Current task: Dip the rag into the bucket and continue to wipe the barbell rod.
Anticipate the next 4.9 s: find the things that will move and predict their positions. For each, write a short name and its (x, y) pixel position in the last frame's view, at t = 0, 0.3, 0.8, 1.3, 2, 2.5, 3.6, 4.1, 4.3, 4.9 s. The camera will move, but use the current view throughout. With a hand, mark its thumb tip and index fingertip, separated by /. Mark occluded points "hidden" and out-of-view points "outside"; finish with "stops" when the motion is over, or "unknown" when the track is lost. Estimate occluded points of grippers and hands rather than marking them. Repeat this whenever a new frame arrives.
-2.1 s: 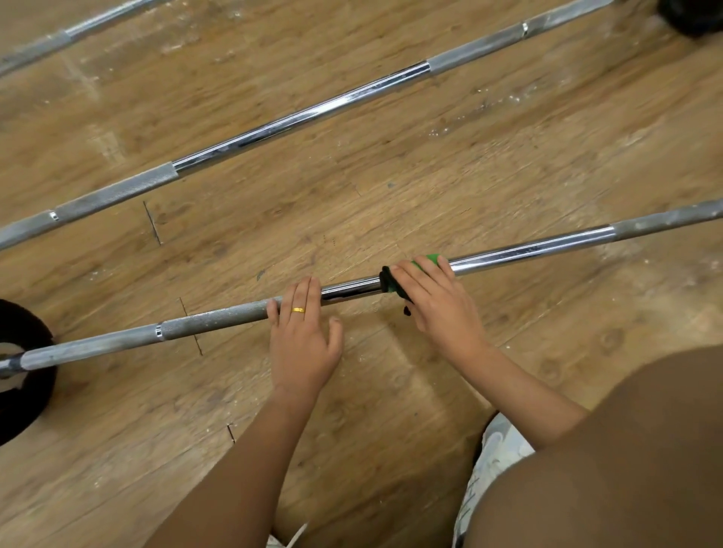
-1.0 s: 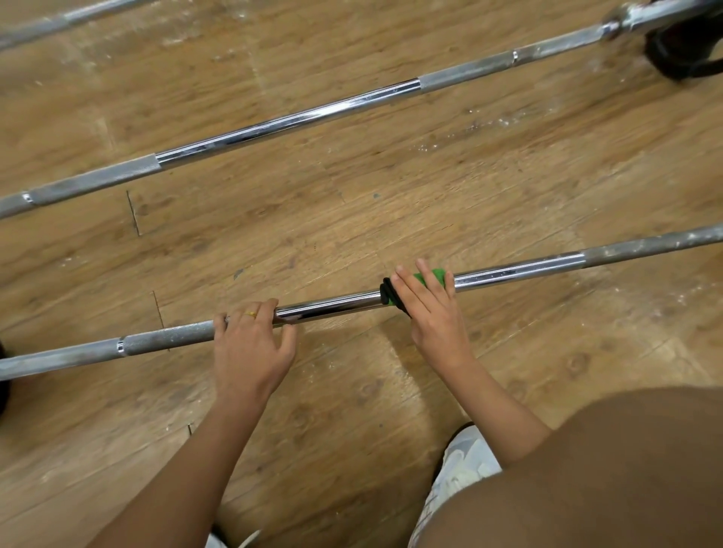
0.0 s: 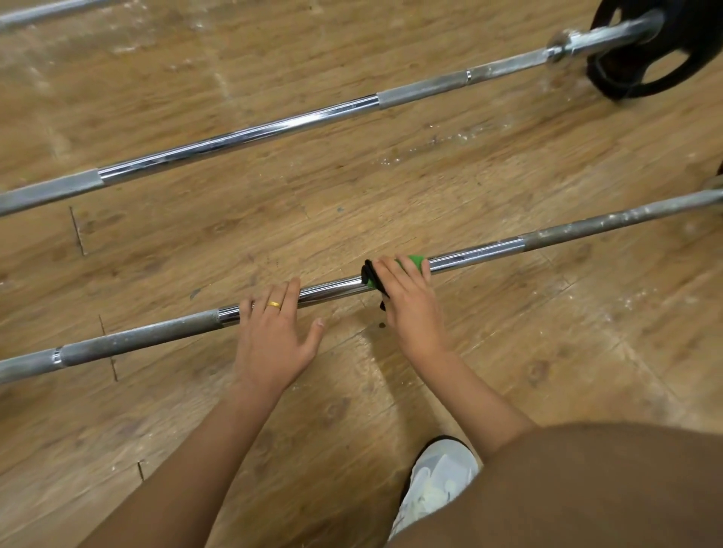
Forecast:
left hand: (318, 317)/(291, 283) (317, 318)/(293, 286) (343, 307)/(322, 282) (367, 302)/(349, 267) (372, 296)/(354, 266) (369, 301)/(353, 268) (373, 333)/(361, 305) unknown
right hand: (389, 297)/(380, 259) (401, 296)/(389, 258) (402, 301)/(387, 257) (431, 288)/(415, 250) (425, 285)/(415, 250) (426, 289)/(423, 253) (431, 316)/(419, 291) (420, 326)/(418, 303) unknown

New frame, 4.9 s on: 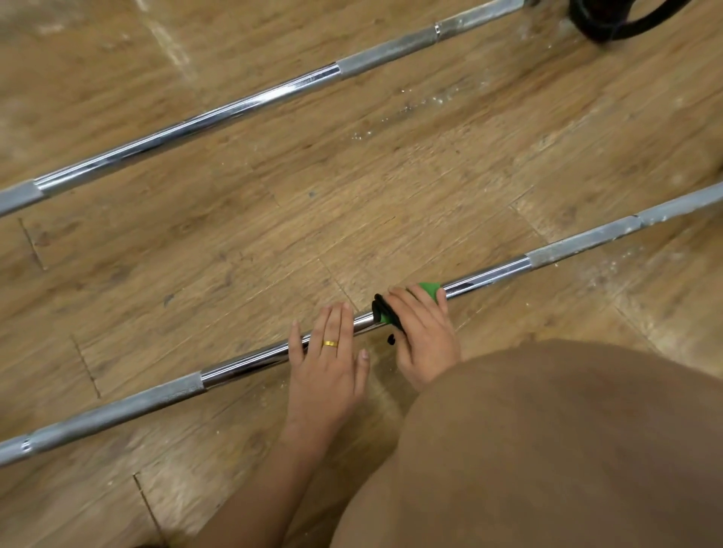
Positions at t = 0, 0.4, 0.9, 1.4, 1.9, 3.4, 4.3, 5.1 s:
left hand: (361, 347)/(342, 305) (347, 316)/(330, 276) (340, 295)/(320, 252) (332, 283)/(318, 235) (316, 262)/(306, 209) (367, 258)/(359, 209) (382, 276)/(367, 229) (378, 278)/(365, 227)
right hand: (399, 326)/(387, 294) (403, 300)/(384, 265) (396, 269)/(382, 238) (385, 262)/(363, 230) (382, 235)/(366, 205) (428, 224)/(409, 193) (438, 237)/(420, 204) (441, 241)/(417, 206)

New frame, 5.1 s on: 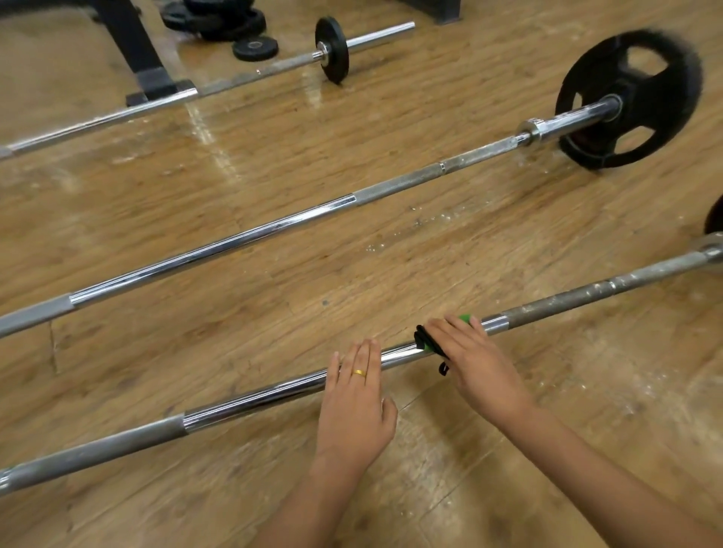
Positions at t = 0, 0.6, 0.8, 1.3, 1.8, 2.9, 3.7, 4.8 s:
left hand: (387, 403)/(374, 346) (400, 400)/(380, 347) (405, 421)/(388, 365) (410, 459)/(398, 389) (416, 485)/(407, 413) (449, 498)/(419, 445) (423, 442)/(400, 393) (401, 382)/(379, 340)
right hand: (454, 362)/(427, 325) (460, 373)/(438, 338) (483, 368)/(461, 333) (493, 399)/(467, 365) (505, 409)/(492, 374) (515, 445)/(497, 408) (506, 391)/(488, 356) (469, 346)/(452, 322)

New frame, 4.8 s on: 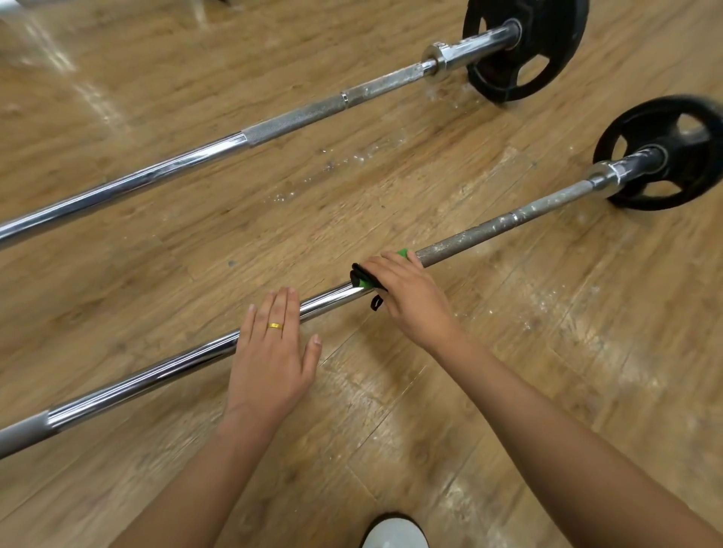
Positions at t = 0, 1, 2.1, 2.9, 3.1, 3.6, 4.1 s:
left hand: (313, 333)/(287, 294) (308, 312)/(283, 282) (352, 302)/(329, 263) (374, 295)/(351, 264) (372, 294)/(352, 264) (379, 290)/(355, 258) (382, 296)/(356, 262)
right hand: (382, 288)/(364, 266) (374, 269)/(357, 257) (408, 270)/(390, 247) (408, 271)/(388, 245) (402, 271)/(388, 245) (410, 269)/(398, 242) (420, 270)/(406, 240)

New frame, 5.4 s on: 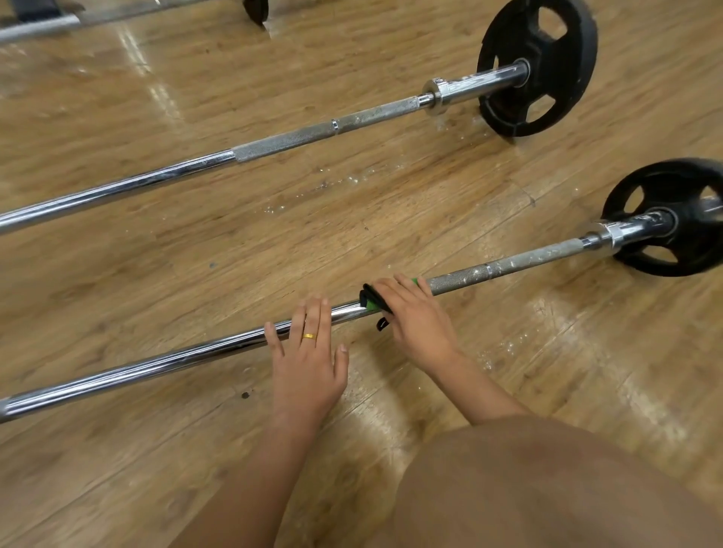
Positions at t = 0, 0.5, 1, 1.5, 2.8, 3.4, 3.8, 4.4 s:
left hand: (339, 343)/(321, 301) (357, 346)/(336, 313) (360, 359)/(339, 323) (358, 354)/(340, 319) (362, 372)/(342, 328) (352, 333)/(330, 297) (350, 335)/(330, 295) (340, 316)/(326, 280)
right hand: (388, 308)/(376, 278) (393, 327)/(384, 295) (396, 323)/(390, 305) (403, 314)/(394, 297) (412, 337)/(401, 314) (394, 312)/(381, 288) (410, 303)/(401, 280) (394, 304)/(384, 275)

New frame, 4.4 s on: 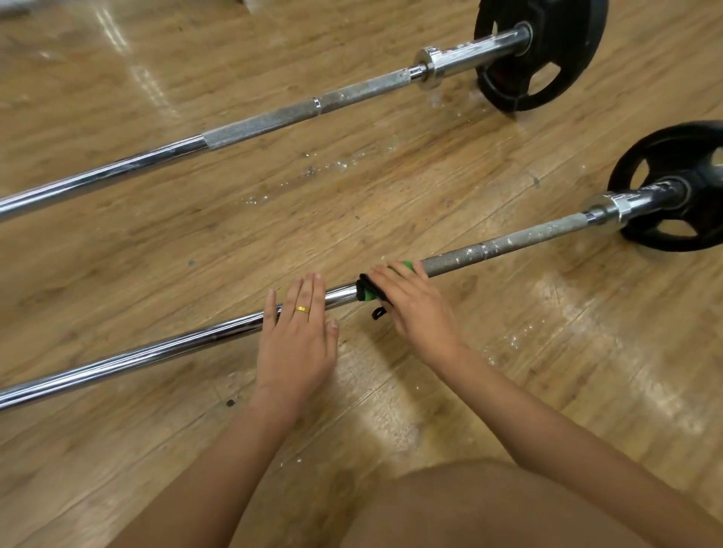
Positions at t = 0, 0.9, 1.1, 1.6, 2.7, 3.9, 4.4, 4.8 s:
left hand: (328, 317)/(311, 278) (334, 297)/(308, 261) (333, 302)/(309, 263) (338, 314)/(313, 276) (358, 384)/(339, 333) (367, 397)/(341, 336) (372, 356)/(353, 307) (404, 340)/(388, 286)
right hand: (387, 300)/(374, 270) (375, 266)/(374, 242) (369, 270)/(368, 251) (384, 274)/(378, 259) (395, 329)/(395, 313) (409, 348)/(406, 313) (420, 315)/(404, 285) (448, 303)/(434, 267)

